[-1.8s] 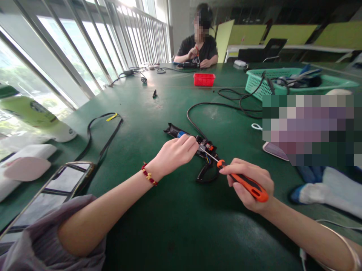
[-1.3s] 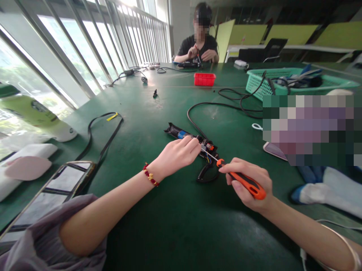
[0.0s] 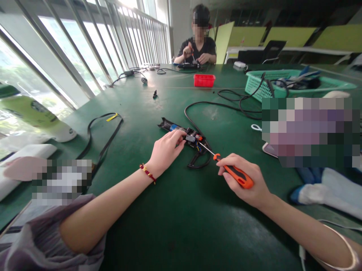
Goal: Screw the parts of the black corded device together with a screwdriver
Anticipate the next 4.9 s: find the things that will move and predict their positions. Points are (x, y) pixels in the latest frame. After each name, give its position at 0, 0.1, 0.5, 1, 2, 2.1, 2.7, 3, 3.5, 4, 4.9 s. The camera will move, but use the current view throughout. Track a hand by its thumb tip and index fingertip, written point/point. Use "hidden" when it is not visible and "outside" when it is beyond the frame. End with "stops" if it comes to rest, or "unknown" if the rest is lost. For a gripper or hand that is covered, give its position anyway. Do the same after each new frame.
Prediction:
orange and black screwdriver: (228, 167) (229, 165) (229, 165) (232, 160) (231, 158) (232, 158) (235, 156) (237, 159) (234, 159) (235, 158) (235, 163)
left hand: (183, 142)/(185, 137) (187, 140)/(189, 139) (194, 140)/(194, 141) (185, 140)/(188, 124) (187, 143)/(184, 137) stops
right hand: (224, 172)/(218, 168) (225, 171)/(219, 167) (224, 171)/(219, 165) (227, 170)/(230, 159) (230, 165)/(231, 156) (231, 164)/(232, 156) (235, 162)/(237, 153) (236, 163)/(238, 156) (233, 165)/(234, 157) (235, 165)/(235, 156) (239, 167)/(238, 156)

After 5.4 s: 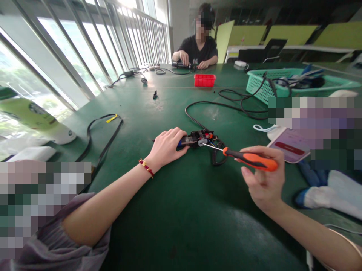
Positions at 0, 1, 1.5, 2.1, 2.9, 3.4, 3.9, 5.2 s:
orange and black screwdriver: (240, 157) (239, 164) (239, 157) (238, 164) (239, 164) (240, 158) (239, 164) (237, 166)
right hand: (240, 166)/(249, 154) (236, 164)/(241, 153) (235, 167)/(249, 150) (236, 166)/(243, 153) (236, 164)/(241, 154) (236, 166)/(251, 147) (234, 164)/(238, 155) (236, 166)/(244, 149)

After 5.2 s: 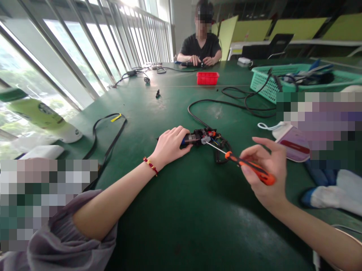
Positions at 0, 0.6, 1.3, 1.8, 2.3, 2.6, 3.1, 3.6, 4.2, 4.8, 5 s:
orange and black screwdriver: (242, 164) (232, 171) (219, 178) (220, 178) (232, 162) (236, 154) (226, 156) (226, 156) (240, 149) (227, 157) (226, 160)
black corded device: (194, 138) (193, 138) (116, 126) (117, 125) (154, 126) (198, 144) (197, 137) (197, 137) (197, 137) (191, 141) (189, 142)
left hand: (190, 144)/(188, 136) (189, 145)/(187, 136) (120, 135)/(106, 134) (117, 134)/(103, 126) (152, 135)/(144, 128) (196, 150)/(196, 138) (140, 130)/(146, 125) (146, 132)/(147, 134) (189, 161)/(192, 162) (185, 146)/(190, 140) (188, 145)/(191, 143)
right hand: (240, 164)/(249, 147) (225, 179)/(219, 168) (218, 189)/(207, 180) (218, 189)/(207, 180) (225, 171)/(218, 158) (229, 164)/(225, 149) (223, 169)/(216, 154) (223, 169)/(216, 154) (232, 159)/(230, 143) (225, 169)/(217, 155) (224, 173)/(214, 158)

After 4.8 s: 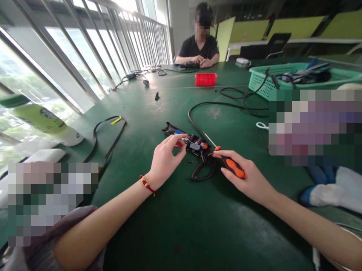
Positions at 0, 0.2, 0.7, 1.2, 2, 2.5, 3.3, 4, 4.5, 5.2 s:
orange and black screwdriver: (225, 157) (223, 160) (223, 161) (223, 161) (222, 161) (222, 160) (230, 151) stops
left hand: (184, 147)/(188, 141) (186, 146)/(189, 144) (188, 147)/(191, 146) (187, 149)/(191, 145) (171, 170)/(184, 158) (187, 168)/(192, 167) (210, 163)/(209, 165) (206, 146)/(208, 145) (207, 149)/(209, 148) (205, 149)/(206, 150)
right hand: (224, 169)/(215, 155) (222, 172)/(212, 159) (223, 172)/(212, 159) (222, 173)/(211, 159) (222, 173)/(211, 159) (222, 173)/(211, 159) (227, 163)/(221, 150) stops

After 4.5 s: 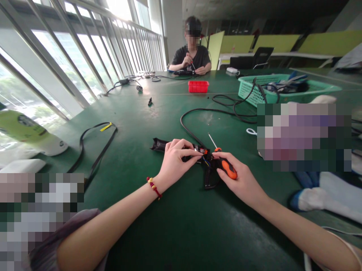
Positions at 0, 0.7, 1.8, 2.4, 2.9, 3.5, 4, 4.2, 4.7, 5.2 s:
orange and black screwdriver: (223, 158) (222, 158) (233, 180) (234, 178) (233, 179) (219, 127) (199, 109) (196, 113) (218, 119) (211, 118)
black corded device: (188, 151) (189, 151) (187, 151) (188, 152) (187, 152) (185, 145) stops
left hand: (200, 157)/(202, 156) (198, 157)/(199, 158) (195, 157)/(185, 149) (195, 158)/(185, 149) (195, 157)/(185, 149) (195, 147)/(184, 143) stops
right hand: (219, 170)/(213, 157) (219, 171)/(213, 157) (230, 185)/(230, 178) (236, 186)/(232, 176) (238, 188)/(230, 177) (218, 119)/(219, 129) (190, 96)/(197, 103) (182, 86)/(195, 104) (212, 103)/(226, 117) (206, 99)/(217, 112)

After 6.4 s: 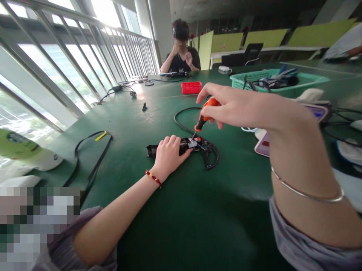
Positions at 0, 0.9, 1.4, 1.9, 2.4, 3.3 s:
orange and black screwdriver: (202, 120) (204, 122) (201, 120) (202, 122) (216, 137) (231, 170)
left hand: (190, 149)/(181, 145) (190, 149)/(181, 145) (190, 149)/(180, 146) (190, 151)/(181, 145) (181, 153)/(180, 147) (178, 159)/(175, 155)
right hand: (199, 110)/(201, 111) (199, 107)/(206, 114) (194, 118)/(200, 114) (194, 109)/(205, 117) (213, 145)/(210, 141) (231, 173)/(225, 172)

